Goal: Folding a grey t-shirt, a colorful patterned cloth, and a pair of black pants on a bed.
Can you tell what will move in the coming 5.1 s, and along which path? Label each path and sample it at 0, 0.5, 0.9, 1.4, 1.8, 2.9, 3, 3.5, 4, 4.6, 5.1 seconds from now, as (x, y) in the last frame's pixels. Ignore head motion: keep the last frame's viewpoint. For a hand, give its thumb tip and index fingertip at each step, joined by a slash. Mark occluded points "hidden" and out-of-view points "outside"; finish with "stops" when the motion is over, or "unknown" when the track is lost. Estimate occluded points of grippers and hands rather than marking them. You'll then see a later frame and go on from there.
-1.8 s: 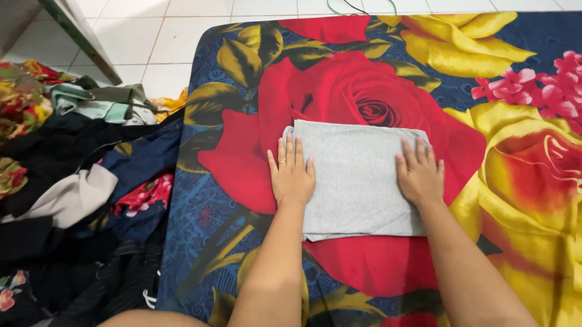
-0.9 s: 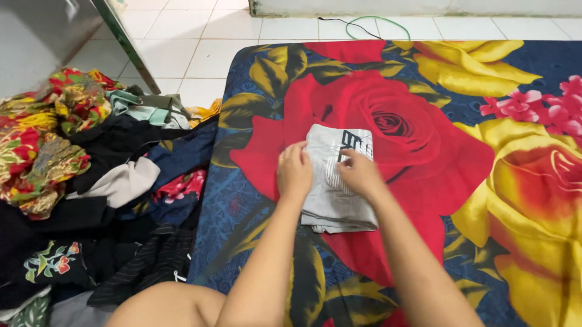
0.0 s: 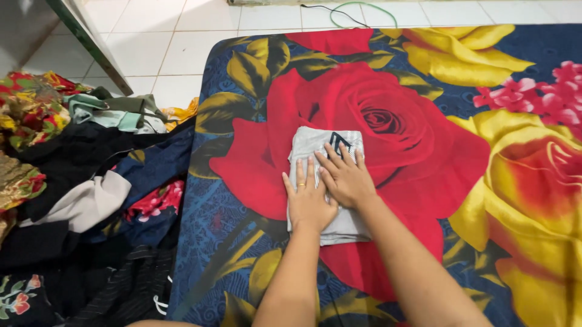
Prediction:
grey t-shirt: (327, 185) (327, 185) (333, 191) (324, 153) (340, 198) (336, 183) (335, 183) (336, 188) stops
left hand: (331, 196)/(320, 166) (343, 194)/(321, 155) (339, 196)/(325, 146) (292, 149)/(332, 142) (304, 193)/(302, 179) (284, 154)/(275, 153) (284, 153)/(273, 153) (351, 192)/(333, 183) (337, 169)/(309, 146) (299, 159)/(281, 134) (335, 193)/(317, 170)
right hand: (322, 171)/(319, 150) (320, 160)/(317, 142) (349, 178)/(373, 166) (365, 174)/(339, 151) (354, 234)/(328, 221) (379, 150)/(390, 149) (377, 151)/(388, 151) (352, 186)/(376, 169) (352, 165)/(371, 148) (361, 161)/(374, 144) (350, 188)/(368, 171)

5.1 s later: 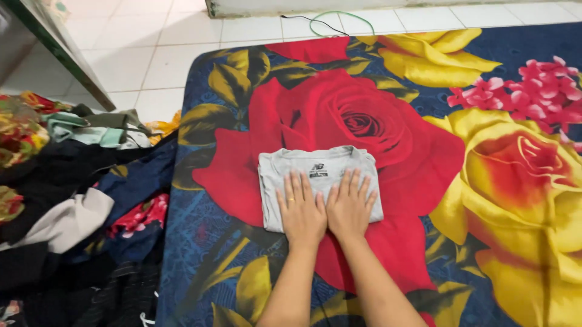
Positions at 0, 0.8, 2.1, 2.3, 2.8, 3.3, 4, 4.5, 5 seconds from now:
left hand: (320, 193)/(301, 172) (307, 178)/(287, 154) (304, 197)/(290, 173) (300, 211)/(297, 187) (284, 219)/(267, 193) (290, 207)/(275, 209) (304, 177)/(282, 159) (303, 164)/(280, 148) (301, 175)/(279, 155)
right hand: (335, 188)/(351, 170) (346, 175)/(354, 155) (310, 224)/(316, 184) (305, 228)/(297, 197) (315, 229)/(290, 205) (337, 207)/(315, 187) (341, 173)/(357, 155) (342, 160)/(356, 143) (367, 173)/(387, 162)

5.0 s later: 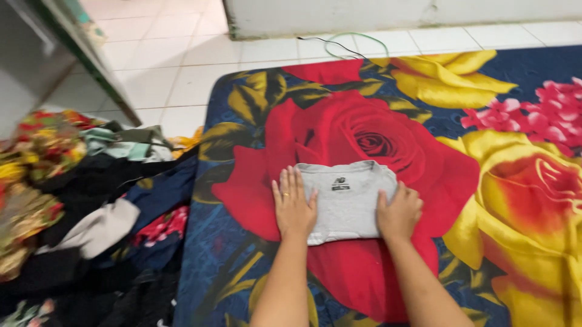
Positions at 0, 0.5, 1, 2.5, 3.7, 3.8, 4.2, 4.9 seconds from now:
grey t-shirt: (344, 203) (355, 200) (514, 224) hidden hidden hidden hidden outside
red and yellow floral patterned cloth: (35, 177) (35, 177) (35, 177) (35, 177) (14, 179) (15, 182) (264, 124) (391, 48)
left hand: (315, 190)/(294, 169) (347, 212)/(328, 190) (489, 238)/(480, 208) (138, 230)/(126, 214) (17, 203)/(15, 200) (37, 167)/(32, 159) (243, 138)/(215, 96) (242, 62)/(247, 61)
right hand: (382, 190)/(403, 179) (386, 195)/(399, 192) (557, 230)/outside (204, 207)/(199, 194) (127, 237)/(120, 223) (124, 228)/(124, 202) (234, 78)/(231, 105) outside

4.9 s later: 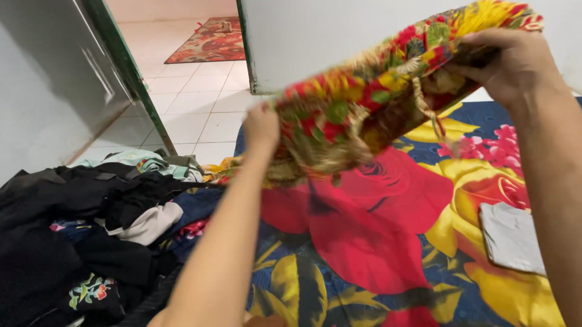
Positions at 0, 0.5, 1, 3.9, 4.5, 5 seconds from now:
red and yellow floral patterned cloth: (373, 100) (346, 139) (307, 183) (387, 134) (387, 217) (374, 220)
left hand: (268, 105)/(271, 106) (313, 96)/(320, 107) (377, 107)/(379, 125) (209, 156)/(213, 143) (217, 255)/(220, 251) (228, 215)/(224, 200)
right hand: (472, 34)/(466, 25) (430, 103)/(428, 95) (352, 143)/(354, 129) outside unknown

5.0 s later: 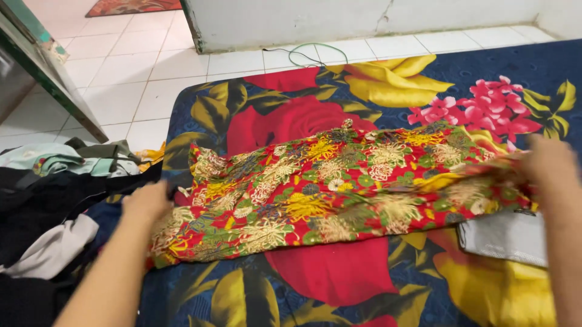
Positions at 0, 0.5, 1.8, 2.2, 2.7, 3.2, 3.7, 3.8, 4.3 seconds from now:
red and yellow floral patterned cloth: (341, 191) (337, 183) (337, 183) (337, 183) (337, 183) (337, 183) (325, 186) (318, 187) (331, 204)
left hand: (174, 206)/(167, 189) (334, 225)/(340, 209) (347, 220)/(327, 196) (357, 225)/(328, 193) (360, 228)/(325, 184) (295, 166)/(286, 143) (221, 160)/(224, 147) (209, 152)/(213, 139) (204, 216)/(201, 197)
right hand: (511, 160)/(526, 147) (348, 210)/(341, 198) (371, 197)/(396, 184) (387, 192)/(398, 171) (437, 183)/(444, 160) (415, 139)/(410, 123) (382, 148)/(383, 134) (402, 142)/(406, 134) (510, 175)/(520, 160)

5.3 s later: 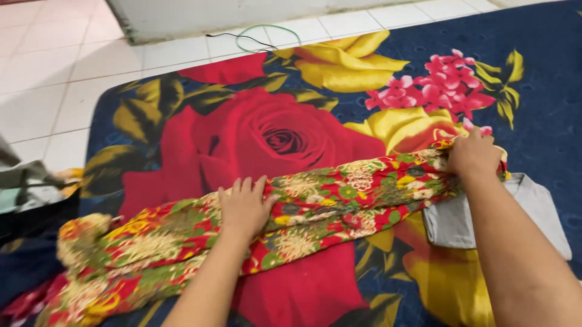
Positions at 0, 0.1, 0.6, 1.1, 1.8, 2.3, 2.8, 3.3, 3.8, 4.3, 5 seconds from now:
red and yellow floral patterned cloth: (300, 216) (299, 215) (294, 215) (291, 218) (287, 219) (296, 211) (296, 211) (296, 211) (296, 211) (286, 207) (288, 208)
left hand: (272, 196)/(258, 179) (279, 200)/(266, 177) (274, 201)/(262, 175) (273, 204)/(260, 178) (274, 203)/(261, 177) (293, 210)/(285, 181) (218, 218)/(204, 195) (198, 220)/(178, 197) (136, 236)/(104, 226) (91, 239)/(74, 246) (82, 234)/(55, 235)
right hand: (449, 151)/(461, 141) (457, 137)/(469, 138) (524, 134)/(530, 123) (410, 159)/(396, 149) (486, 143)/(491, 141) (291, 199)/(290, 173) (321, 195)/(324, 171) (296, 198)/(300, 190) (228, 237)/(230, 207) (196, 232)/(195, 199) (173, 251)/(173, 222)

